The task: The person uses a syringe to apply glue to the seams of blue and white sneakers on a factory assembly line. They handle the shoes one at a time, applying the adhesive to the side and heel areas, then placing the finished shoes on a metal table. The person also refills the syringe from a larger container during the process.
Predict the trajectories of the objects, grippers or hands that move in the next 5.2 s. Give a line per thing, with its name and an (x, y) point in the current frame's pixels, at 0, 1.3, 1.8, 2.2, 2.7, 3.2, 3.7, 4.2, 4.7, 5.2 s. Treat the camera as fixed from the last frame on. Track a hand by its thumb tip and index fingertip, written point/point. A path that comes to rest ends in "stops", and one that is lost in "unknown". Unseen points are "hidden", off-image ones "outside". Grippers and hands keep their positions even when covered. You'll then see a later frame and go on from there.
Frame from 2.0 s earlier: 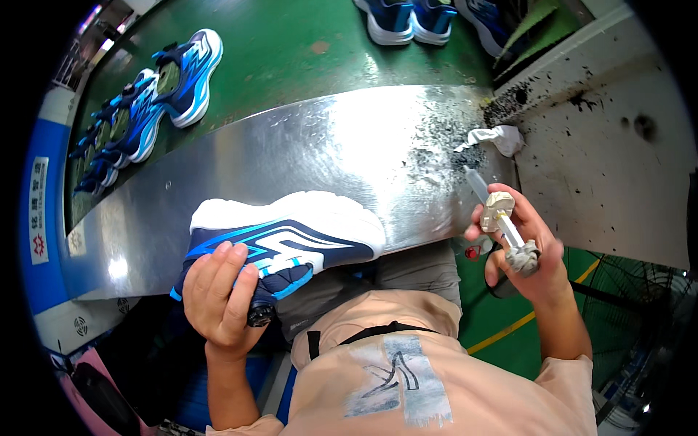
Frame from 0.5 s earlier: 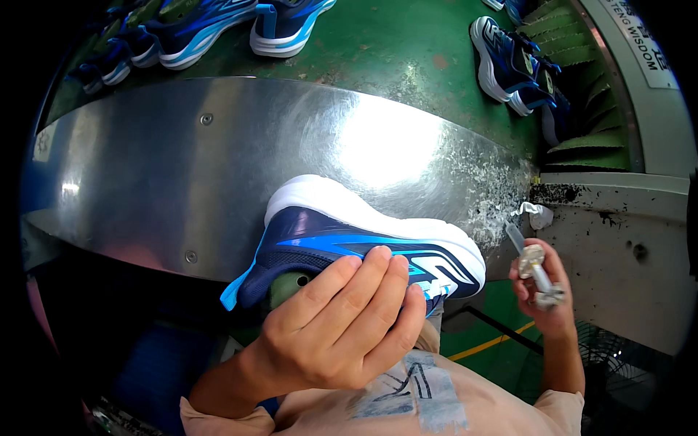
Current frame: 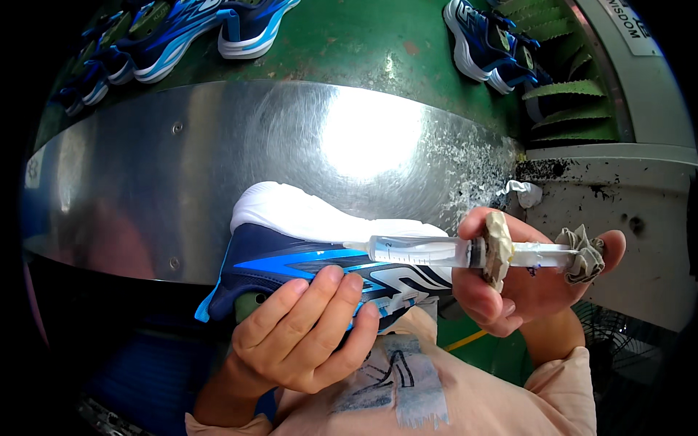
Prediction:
glue syringe with taped grips: (485, 253) (530, 300) (513, 305) (492, 302) (516, 293) (501, 247) (506, 261) (533, 253) (523, 281) (522, 259)
blue and white sneaker: (325, 253) (355, 261) (380, 232) (386, 205) (380, 170) (360, 229) (362, 234) (368, 241) (365, 243) (442, 14)
left hand: (352, 316)/(365, 312) (329, 302)/(344, 285) (353, 267)/(382, 212) (372, 225)/(384, 142) (386, 173)/(378, 106) (367, 259)/(326, 183) (371, 275)/(335, 209) (367, 282)/(338, 222) (365, 283)/(334, 222) (456, 30)/outside
right hand: (630, 212)/(452, 218) (601, 308)/(501, 285) (573, 359)/(499, 286) (523, 386)/(483, 284) (518, 383)/(515, 268) (487, 317)/(498, 231) (511, 336)/(501, 245) (580, 275)/(498, 232) (567, 337)/(493, 262) (549, 319)/(501, 241)

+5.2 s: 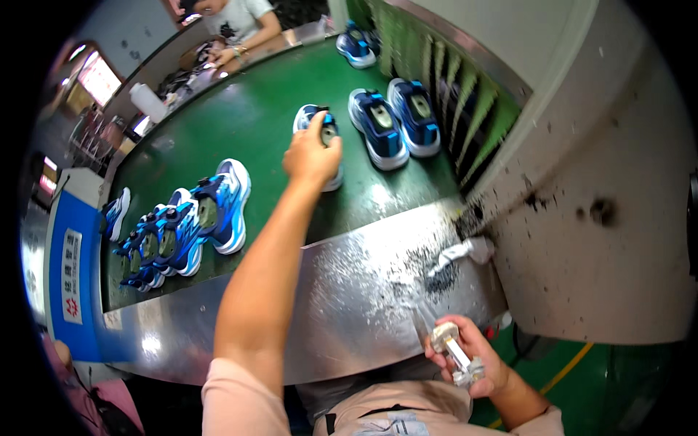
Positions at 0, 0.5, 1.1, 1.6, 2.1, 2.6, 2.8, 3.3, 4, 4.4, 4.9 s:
glue syringe with taped grips: (444, 338) (446, 336) (415, 346) (435, 338) (346, 353) (229, 343) (225, 340) (241, 364) (371, 406) (409, 396) (422, 375)
blue and white sneaker: (224, 205) (225, 205) (265, 317) (296, 343) (297, 369) (309, 368) (308, 367) (304, 366) (298, 369) (302, 370) (319, 362)
left hand: (335, 145)/(319, 115) (230, 221)/(203, 216) (303, 389)/(268, 355) (296, 367)/(298, 347) (328, 410)/(331, 403) (338, 422)/(338, 408) unknown
right hand: (479, 395)/(435, 321) (459, 399)/(441, 315) (412, 401)/(410, 334) (427, 394)/(428, 323) (439, 420)/(331, 329) (182, 305)/(225, 329) (173, 298)/(223, 328) (175, 356)/(286, 348) outside/(365, 388) (468, 406)/(398, 383) (496, 361)/(405, 368)

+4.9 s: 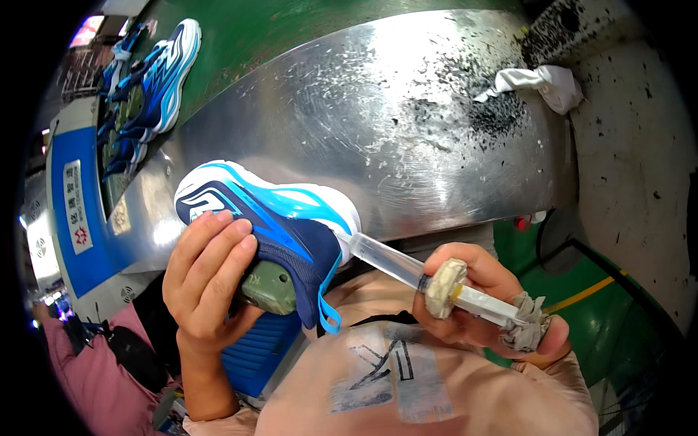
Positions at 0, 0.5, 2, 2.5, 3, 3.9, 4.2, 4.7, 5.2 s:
glue syringe with taped grips: (441, 287) (474, 285) (227, 223) (285, 295) (492, 320) (446, 286) (424, 305) (520, 227) (502, 184)
blue and white sneaker: (273, 231) (338, 223) (262, 258) (307, 258) (291, 261) (294, 195) (276, 175) outside outside
left hand: (270, 275)/(252, 232) (308, 241)/(276, 169) (256, 296)/(248, 296) (296, 307)/(273, 316) (271, 299)/(242, 302) (251, 237)/(211, 174) (242, 210)/(215, 141) outside outside
right hand: (586, 312)/(413, 259) (592, 341)/(426, 246) (186, 15)/(229, 204) (183, 290)/(323, 259) (644, 386)/(466, 279) (503, 434)/(428, 254) (483, 435)/(417, 282) (490, 386)/(509, 186) (485, 318)/(497, 160)

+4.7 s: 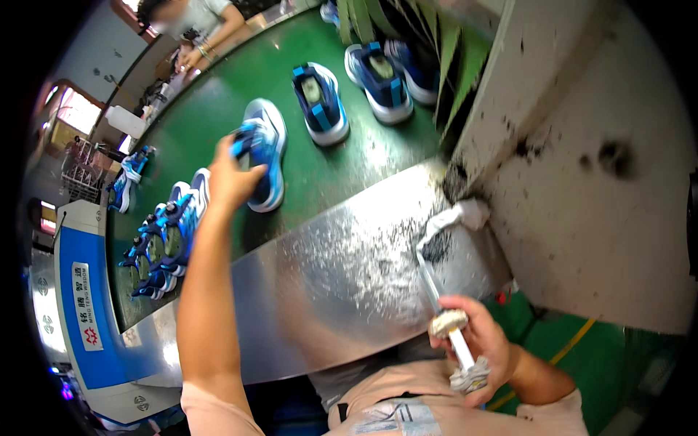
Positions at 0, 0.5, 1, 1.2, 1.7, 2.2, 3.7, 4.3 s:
glue syringe with taped grips: (448, 323) (438, 299) (409, 318) (424, 313) (429, 317) (418, 342) (240, 382) (334, 406)
blue and white sneaker: (260, 153) (314, 119) stops
blue and white sneaker: (190, 213) (190, 213) (211, 239) (230, 288) (267, 314) (292, 370) (300, 366) (290, 371)
left hand: (257, 165)/(224, 138) (259, 167)/(227, 149) (212, 250)/(194, 253) (235, 317)/(212, 315) (249, 336)/(232, 288) (314, 398)/(310, 390) (322, 411)/(322, 403) (316, 404)/(315, 398)
right hand: (461, 413)/(439, 302) (450, 377)/(435, 284) (426, 375)/(406, 290) (423, 369)/(413, 287) (423, 375)/(419, 302) (425, 401)/(421, 319) (183, 397)/(266, 354) outside/(338, 384)

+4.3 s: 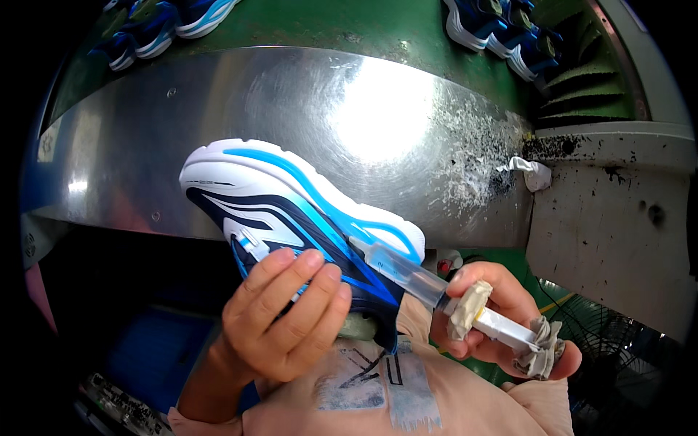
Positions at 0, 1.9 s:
glue syringe with taped grips: (462, 308) (478, 301)
blue and white sneaker: (305, 234) (439, 239)
left hand: (331, 305)/(343, 293) (444, 186)/(413, 162)
right hand: (607, 345)/(433, 275) (515, 380)/(451, 285)

